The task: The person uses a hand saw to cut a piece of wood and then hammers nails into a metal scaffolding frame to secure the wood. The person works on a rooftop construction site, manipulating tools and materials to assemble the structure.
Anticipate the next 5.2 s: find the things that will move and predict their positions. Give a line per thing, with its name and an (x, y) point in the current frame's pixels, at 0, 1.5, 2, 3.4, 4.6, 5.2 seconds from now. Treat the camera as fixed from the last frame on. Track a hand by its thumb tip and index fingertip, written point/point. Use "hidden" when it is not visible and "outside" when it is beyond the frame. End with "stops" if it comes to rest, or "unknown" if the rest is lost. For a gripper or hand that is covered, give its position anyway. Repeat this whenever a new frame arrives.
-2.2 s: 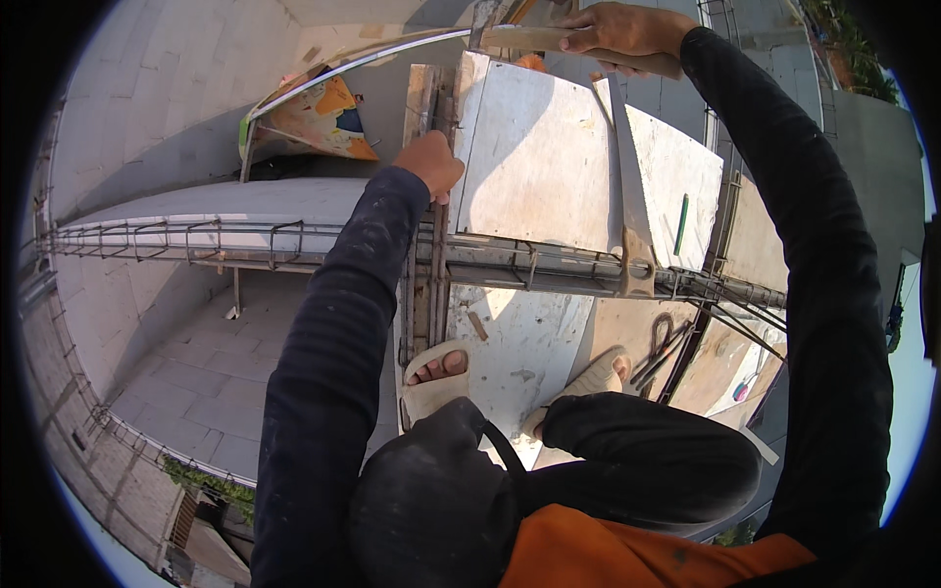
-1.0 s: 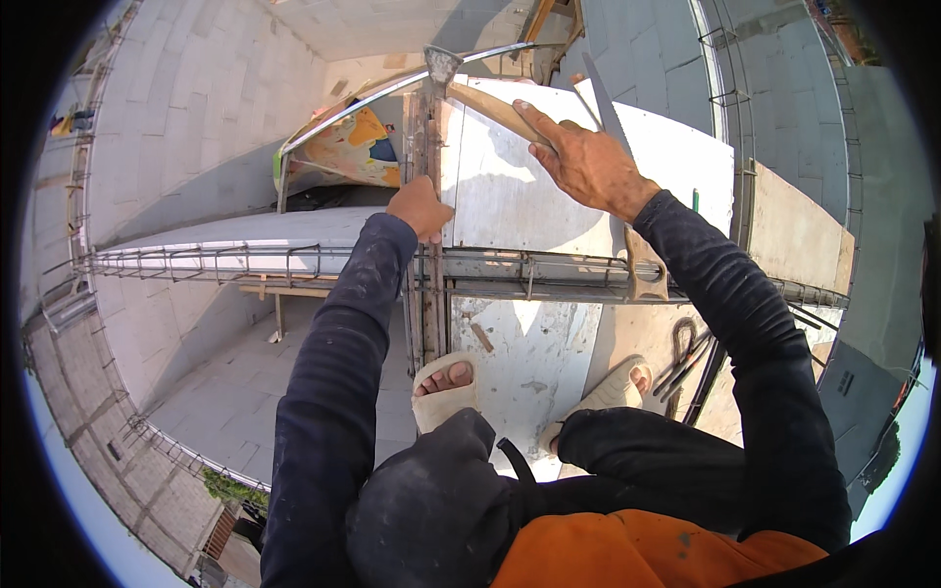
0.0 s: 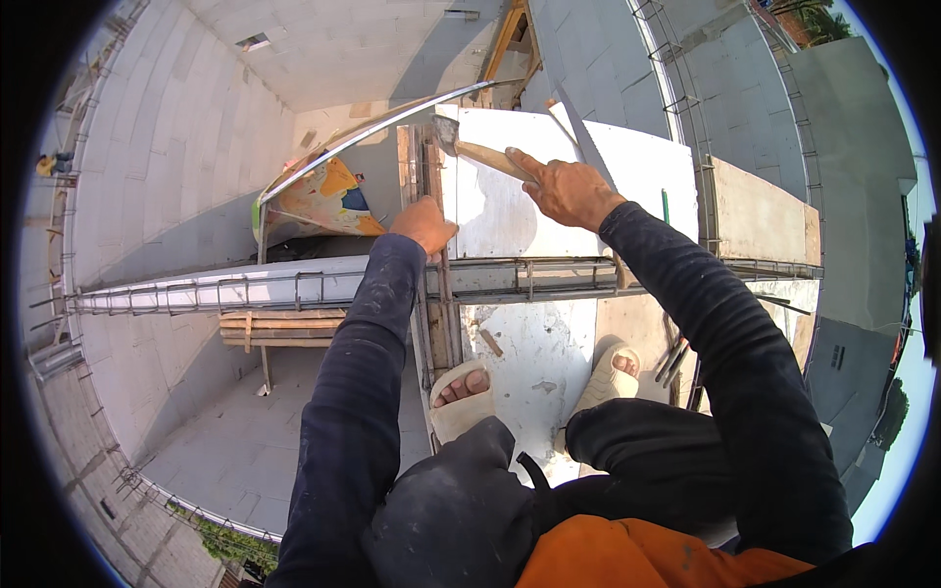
hatchet with wooden handle: (488, 156) (468, 83) (454, 63) (529, 210) (540, 223) (540, 223)
left hand: (449, 226)/(432, 222) (449, 233)/(431, 239) (446, 234)/(424, 242) (418, 224)/(399, 229) (407, 217)/(386, 223) (428, 227)/(398, 235)
right hand: (530, 189)/(516, 154) (513, 81)/(491, 69) (493, 61)/(476, 53) (561, 270)/(567, 250) (689, 429)/(680, 439) (736, 335)/(732, 342)

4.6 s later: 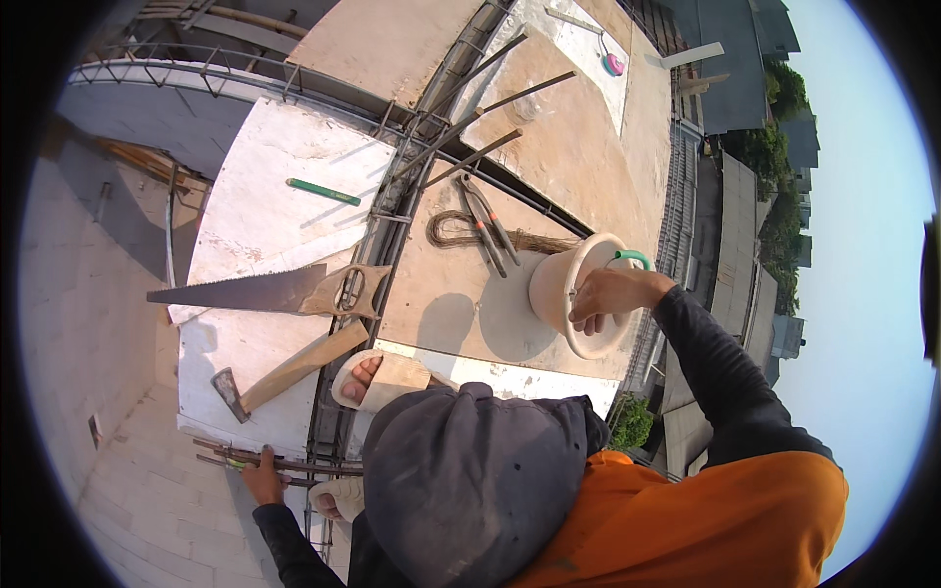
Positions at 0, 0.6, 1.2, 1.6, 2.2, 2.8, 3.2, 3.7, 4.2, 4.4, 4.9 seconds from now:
clear plastic cup of nails: hidden (553, 101) (506, 232) (450, 296) (428, 305) stops
small metal nail: hidden hidden hidden hidden hidden hidden hidden (258, 365) (247, 414) (195, 435) (191, 421)
left hand: (266, 448)/(269, 462) (276, 447)/(280, 462) (190, 427)/(184, 420) (192, 414)/(186, 406) (189, 424)/(181, 412) (194, 420)/(188, 415) (194, 417)/(187, 411) (198, 424)/(184, 412) (250, 421)/(242, 415) (201, 429)/(198, 424) (190, 416)/(186, 412)
right hand: (577, 301)/(580, 308) (537, 97)/(541, 103) (518, 253)/(522, 247) (466, 321)/(469, 304) (453, 315)/(456, 308) (455, 296)/(461, 287) (456, 299)/(463, 291) (249, 361)/(271, 364) (243, 409)/(259, 402) (270, 387)/(263, 367) (318, 371)/(303, 345)

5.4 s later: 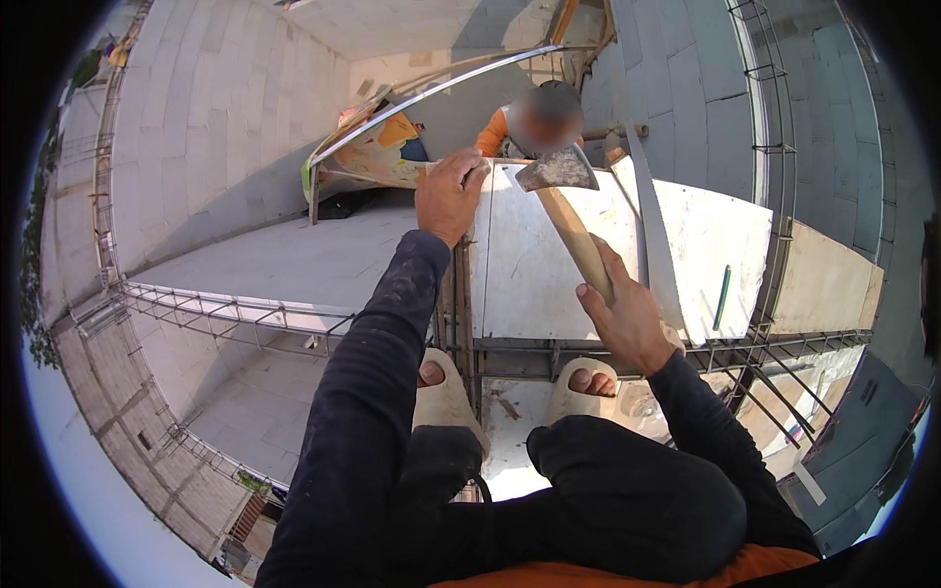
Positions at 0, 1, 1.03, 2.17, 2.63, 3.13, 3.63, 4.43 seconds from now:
hatchet with wooden handle: (573, 235) (541, 191) (545, 190) (576, 176) (561, 175) (554, 178) (551, 194) (557, 187)
left hand: (482, 169)/(480, 159) (482, 170)/(476, 159) (482, 170)/(475, 158) (483, 197)/(453, 185) stops
right hand: (581, 287)/(595, 235) (555, 247)/(567, 191) (558, 247)/(570, 190) (556, 233)/(575, 194) (553, 226)/(577, 193) (550, 227)/(573, 195) (545, 242)/(569, 207) (550, 232)/(573, 202)

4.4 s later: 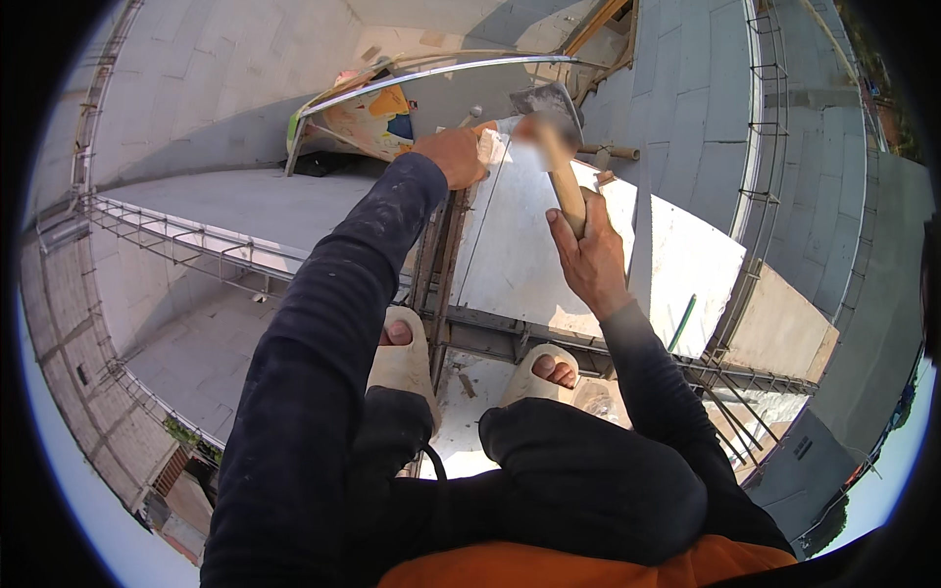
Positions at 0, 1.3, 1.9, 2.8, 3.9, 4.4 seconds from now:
hatchet with wooden handle: (563, 176) (546, 187) (558, 188) (603, 280) (597, 291) (575, 289)
left hand: (484, 171)/(462, 154) (489, 171)/(468, 156) (488, 174)/(471, 148) (340, 286)/(322, 267) (339, 291)/(324, 277) (334, 295)/(318, 277)
right hand: (550, 214)/(574, 194) (546, 233)/(567, 221) (551, 232)/(574, 223) (587, 313)/(611, 306) (580, 320)/(609, 312) (566, 320)/(597, 313)

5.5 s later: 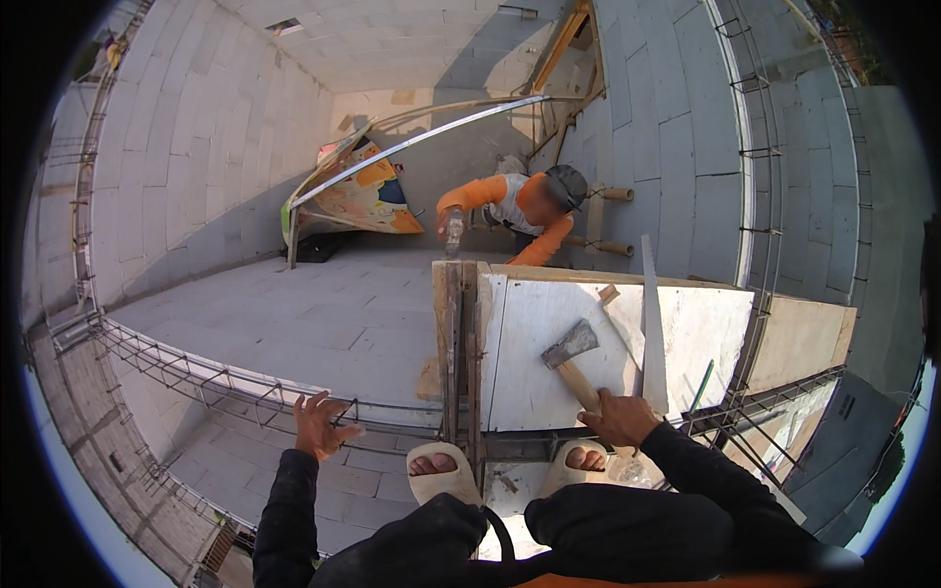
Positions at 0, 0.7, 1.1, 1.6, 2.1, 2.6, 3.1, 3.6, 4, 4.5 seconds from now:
left hand: (365, 434)/(345, 411) (363, 434)/(343, 411) (361, 431)/(342, 409) (358, 421)/(340, 399) (362, 416)/(342, 394) (362, 410)/(344, 391) (368, 383)/(365, 360) (432, 390)/(430, 380) (431, 396)/(432, 382) (428, 399)/(429, 380)
right hand: (583, 416)/(607, 404) (582, 417)/(605, 405) (581, 415)/(604, 402) (578, 407)/(601, 393) (579, 401)/(603, 387) (581, 396)/(606, 380) (584, 396)/(586, 387) (590, 397)/(612, 375) (586, 401)/(608, 375) (583, 404)/(609, 387)

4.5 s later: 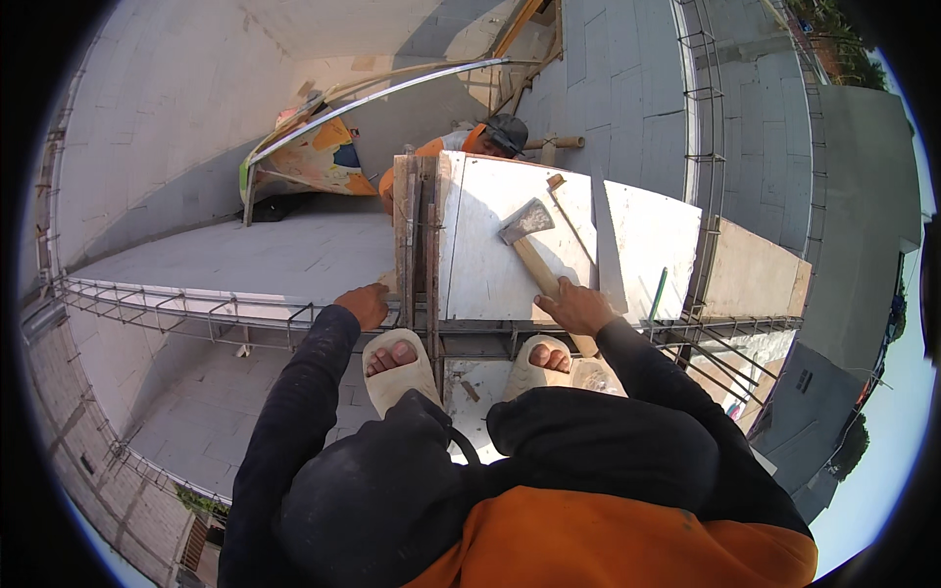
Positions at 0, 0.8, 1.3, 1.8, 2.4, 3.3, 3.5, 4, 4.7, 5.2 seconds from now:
hatchet with wooden handle: (540, 268) (538, 290) stops
hand saw: (601, 249) (595, 249) (667, 305) (668, 322) (615, 394) hidden hidden hidden hidden hidden
white wood strip with end block: (575, 218) (575, 218) (733, 270) (683, 284) (641, 367) stops
left hand: (383, 310)/(383, 294) (369, 310)/(368, 290) (360, 310)/(363, 291) (349, 307)/(351, 292) (357, 316)/(360, 294) (384, 306)/(379, 294) (380, 311)/(375, 301) stops
right hand: (540, 303)/(564, 292) (589, 272)/(614, 243) (680, 279)/(701, 271) (660, 339)/(678, 327) (624, 392)/(642, 387) (640, 372)/(648, 370) (628, 388)/(635, 388) (614, 388)/(621, 386) (471, 381)/(458, 376) (464, 382)/(454, 375)

